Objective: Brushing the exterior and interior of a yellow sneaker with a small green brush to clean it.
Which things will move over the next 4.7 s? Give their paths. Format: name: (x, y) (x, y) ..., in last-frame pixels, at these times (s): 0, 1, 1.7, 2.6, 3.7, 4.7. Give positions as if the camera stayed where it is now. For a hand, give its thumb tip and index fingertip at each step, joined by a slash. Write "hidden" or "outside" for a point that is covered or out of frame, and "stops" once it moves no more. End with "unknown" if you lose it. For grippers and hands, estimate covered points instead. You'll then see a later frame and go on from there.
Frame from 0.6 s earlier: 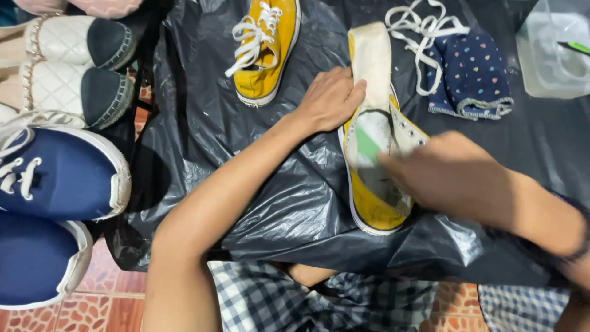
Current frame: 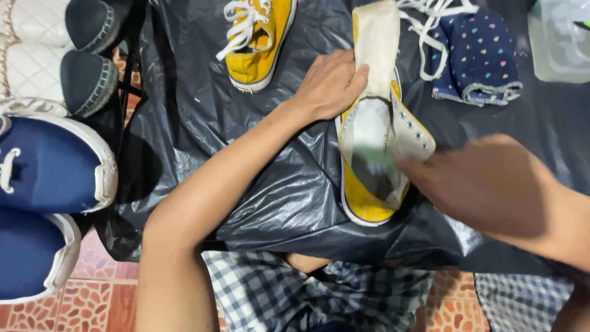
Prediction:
unlaced yellow sneaker: (376, 138) (380, 138) (376, 134) (358, 96) (374, 86) (376, 89)
small green brush: (380, 159) (393, 170) (392, 143) (358, 130) (373, 125) (374, 128)
left hand: (365, 65)/(346, 84) (368, 69)/(349, 89) (356, 122)/(341, 120) (333, 65)/(313, 81) (333, 98)/(349, 57) (340, 87)/(350, 65)
right hand: (441, 180)/(399, 156) (440, 197)/(416, 165) (429, 147)/(441, 143) (395, 149)/(382, 130) (403, 150)/(388, 125) (399, 151)/(386, 126)

